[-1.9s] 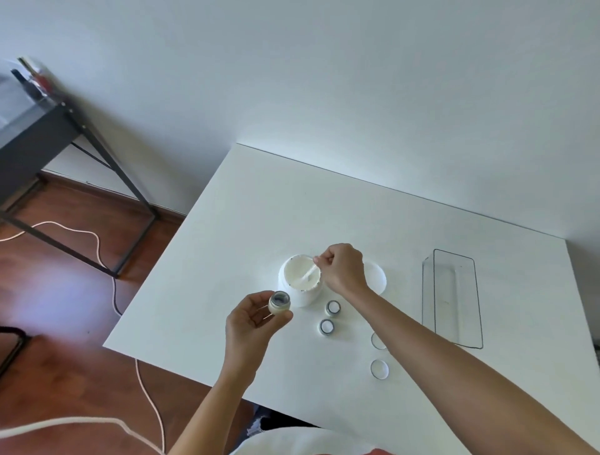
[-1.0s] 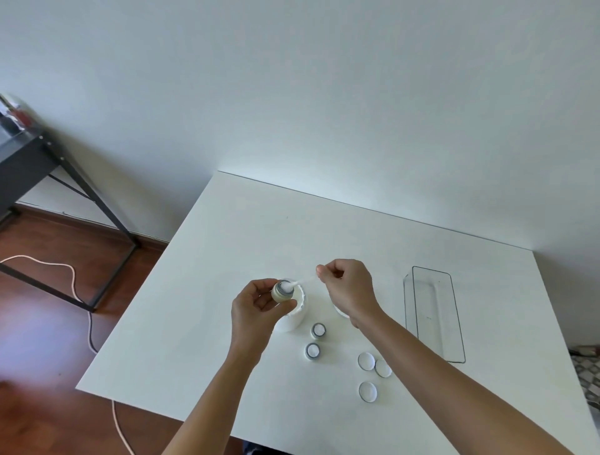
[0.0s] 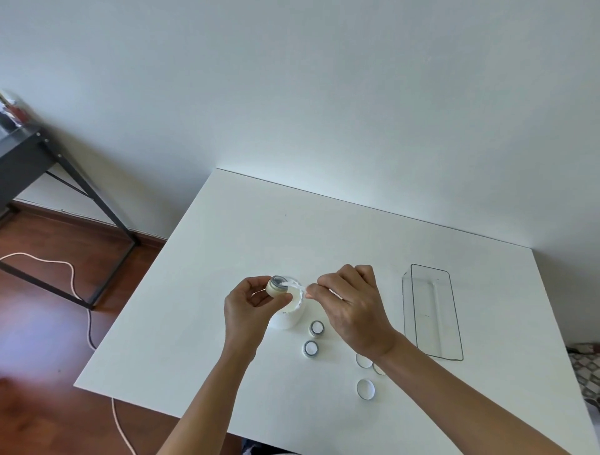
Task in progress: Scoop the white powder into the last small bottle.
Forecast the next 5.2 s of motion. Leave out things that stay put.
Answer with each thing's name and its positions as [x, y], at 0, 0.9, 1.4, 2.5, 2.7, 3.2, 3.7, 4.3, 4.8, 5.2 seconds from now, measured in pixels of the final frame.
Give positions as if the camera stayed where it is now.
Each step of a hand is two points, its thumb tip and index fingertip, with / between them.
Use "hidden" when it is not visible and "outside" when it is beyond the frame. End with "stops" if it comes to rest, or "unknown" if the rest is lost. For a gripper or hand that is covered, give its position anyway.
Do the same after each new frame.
small cream-colored bottle: [277, 286] [282, 257] [287, 260] [288, 270] [286, 270] [292, 267] [279, 262] [275, 268] [284, 267] [298, 264]
small clear plastic spoon: [294, 287] [322, 260] [328, 242] [302, 257] [298, 268] [311, 267] [320, 256] [316, 274] [328, 254] [318, 251]
left hand: [288, 299]/[274, 283] [289, 270]/[281, 254] [297, 268]/[289, 251] [300, 284]/[290, 264] [298, 284]/[289, 267] [304, 280]/[298, 264] [289, 275]/[285, 257] [285, 281]/[271, 269] [291, 280]/[284, 264] [303, 275]/[300, 258]
right hand: [322, 280]/[315, 288] [331, 246]/[333, 254] [349, 234]/[348, 246] [319, 243]/[320, 250] [315, 252]/[315, 264] [338, 260]/[331, 264] [338, 247]/[339, 253] [324, 255]/[327, 264] [350, 245]/[349, 261] [343, 239]/[343, 255]

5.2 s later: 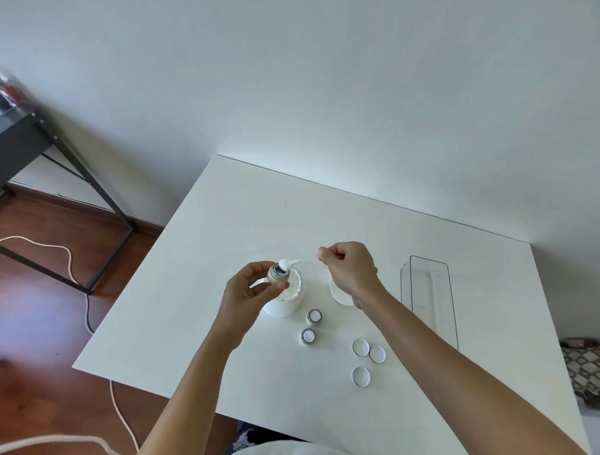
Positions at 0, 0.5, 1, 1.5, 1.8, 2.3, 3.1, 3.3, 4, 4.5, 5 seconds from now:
small cream-colored bottle: [277, 274] [276, 271] [264, 272] [255, 265] [260, 266] [265, 273] [280, 275] [278, 275] [258, 274] [258, 275] [262, 276]
small clear plastic spoon: [297, 261] [292, 271] [283, 270] [295, 266] [295, 280] [306, 275] [297, 263] [290, 264] [288, 263] [289, 287] [304, 269]
left hand: [283, 285]/[279, 269] [281, 276]/[281, 265] [265, 275]/[270, 266] [253, 271]/[260, 260] [255, 272]/[259, 263] [271, 286]/[267, 271] [284, 286]/[283, 270] [281, 283]/[282, 270] [257, 279]/[264, 269] [259, 283]/[254, 270] [268, 289]/[265, 273]
right hand: [322, 248]/[323, 264] [310, 260]/[311, 268] [313, 262]/[306, 271] [308, 257]/[310, 263] [301, 266]/[302, 274] [328, 259]/[334, 275] [321, 245]/[321, 258] [311, 251]/[312, 259] [313, 255]/[313, 263] [293, 274]/[296, 279] [326, 261]/[329, 276]

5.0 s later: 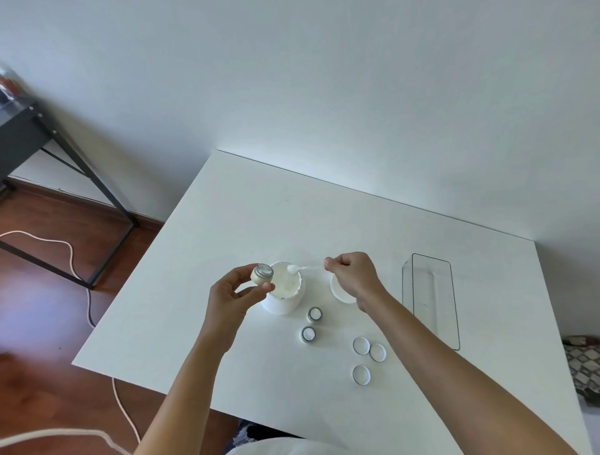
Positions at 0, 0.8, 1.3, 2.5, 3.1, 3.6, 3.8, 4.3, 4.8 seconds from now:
small cream-colored bottle: [262, 274] [278, 270] [276, 269] [258, 267] [277, 274] [278, 269] [279, 268] [265, 271] [270, 277]
small clear plastic spoon: [305, 267] [303, 253] [292, 261] [295, 280] [296, 260] [301, 250] [295, 255] [288, 267] [298, 265]
left hand: [268, 287]/[266, 270] [284, 282]/[284, 264] [275, 273]/[283, 264] [252, 273]/[259, 260] [283, 287]/[281, 267] [279, 276]/[289, 268] [281, 272]/[292, 269] [261, 275]/[277, 273] [276, 291]/[270, 271]
right hand: [327, 259]/[329, 275] [332, 239]/[333, 255] [312, 253]/[312, 261] [309, 260]/[311, 272] [317, 252]/[317, 267] [330, 239]/[330, 251] [322, 247]/[320, 253] [315, 260]/[314, 265] [325, 253]/[325, 270]

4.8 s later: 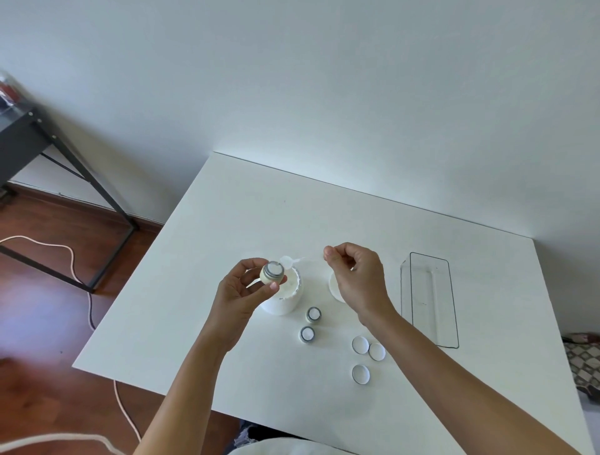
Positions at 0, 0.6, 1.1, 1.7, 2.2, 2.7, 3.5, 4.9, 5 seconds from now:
small cream-colored bottle: [272, 272] [260, 267] [265, 273] [277, 269] [264, 265] [255, 267] [275, 271] [283, 268] [283, 268]
small clear plastic spoon: [299, 260] [289, 284] [304, 261] [304, 255] [302, 274] [303, 280] [312, 255] [305, 258] [306, 258]
left hand: [278, 286]/[271, 266] [257, 275]/[261, 262] [272, 287]/[266, 268] [282, 284]/[279, 265] [274, 279]/[269, 263] [264, 280]/[259, 264] [285, 286]/[276, 267] [278, 268]/[289, 261] [277, 267]/[289, 262]
right hand: [326, 247]/[326, 264] [292, 269]/[297, 277] [327, 254]/[326, 268] [333, 241]/[332, 257] [316, 270]/[316, 273] [333, 269]/[322, 276] [340, 250]/[333, 256] [335, 252]/[328, 259] [335, 251]/[327, 258]

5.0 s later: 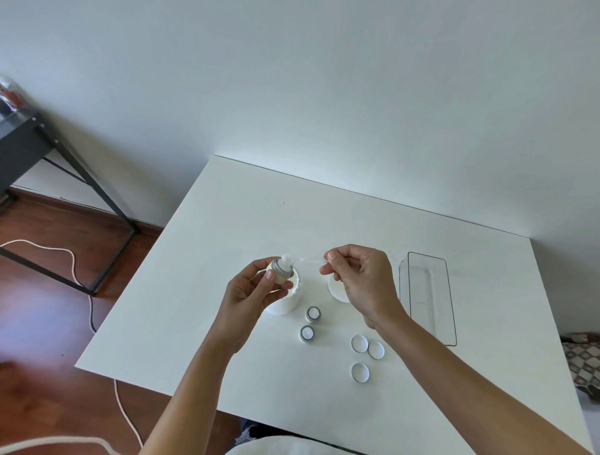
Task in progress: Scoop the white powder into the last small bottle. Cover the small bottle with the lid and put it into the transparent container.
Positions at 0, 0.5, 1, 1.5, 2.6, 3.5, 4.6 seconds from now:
small cream-colored bottle: [280, 270] [279, 267] [272, 270] [260, 272] [285, 274] [275, 273] [266, 277]
small clear plastic spoon: [303, 260] [301, 262] [304, 250] [307, 287] [306, 259] [299, 265] [308, 262]
left hand: [273, 269]/[286, 263] [269, 258]/[292, 266] [260, 268]/[281, 262] [251, 276]/[264, 262] [274, 272]/[293, 262] [265, 275]/[279, 262] [275, 295]/[262, 273]
right hand: [332, 252]/[325, 260] [330, 250]/[322, 258] [326, 258]/[322, 260] [342, 297]/[327, 300] [330, 252]/[324, 257] [327, 253]/[319, 260] [331, 263]/[325, 263]

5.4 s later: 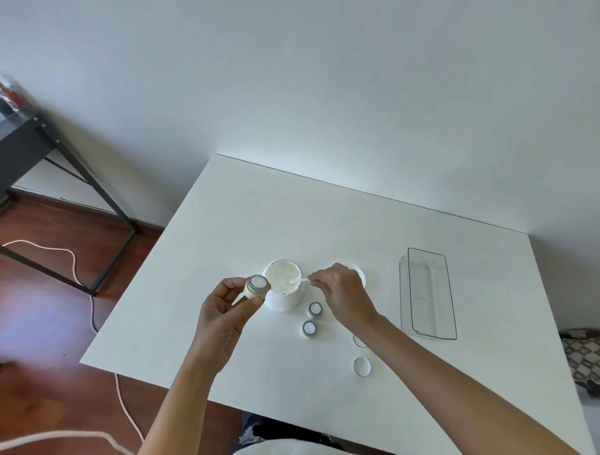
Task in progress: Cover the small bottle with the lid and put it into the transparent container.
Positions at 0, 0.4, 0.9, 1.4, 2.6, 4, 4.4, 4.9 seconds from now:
small cream-colored bottle: [257, 287] [259, 303] [269, 303] [270, 305] [345, 321] [422, 345] [419, 339] [404, 333]
small clear plastic spoon: [301, 281] [339, 273] [325, 271] [379, 298] stops
small round bottle lid: [374, 342] [374, 342] [374, 342] [323, 318] [414, 308] hidden hidden outside
left hand: [257, 302]/[251, 285] [260, 319]/[256, 303] [268, 318]/[266, 300] [267, 321]/[267, 299] [351, 335]/[344, 316] [428, 365]/[417, 337] [426, 359]/[418, 330] [408, 355]/[404, 330]
right hand: [315, 279]/[310, 281] [359, 276]/[353, 277] [339, 268]/[343, 272] [335, 324]/[329, 315] [353, 326]/[352, 307] [439, 334]/[439, 355] [428, 331]/[429, 342] [413, 332]/[416, 338]

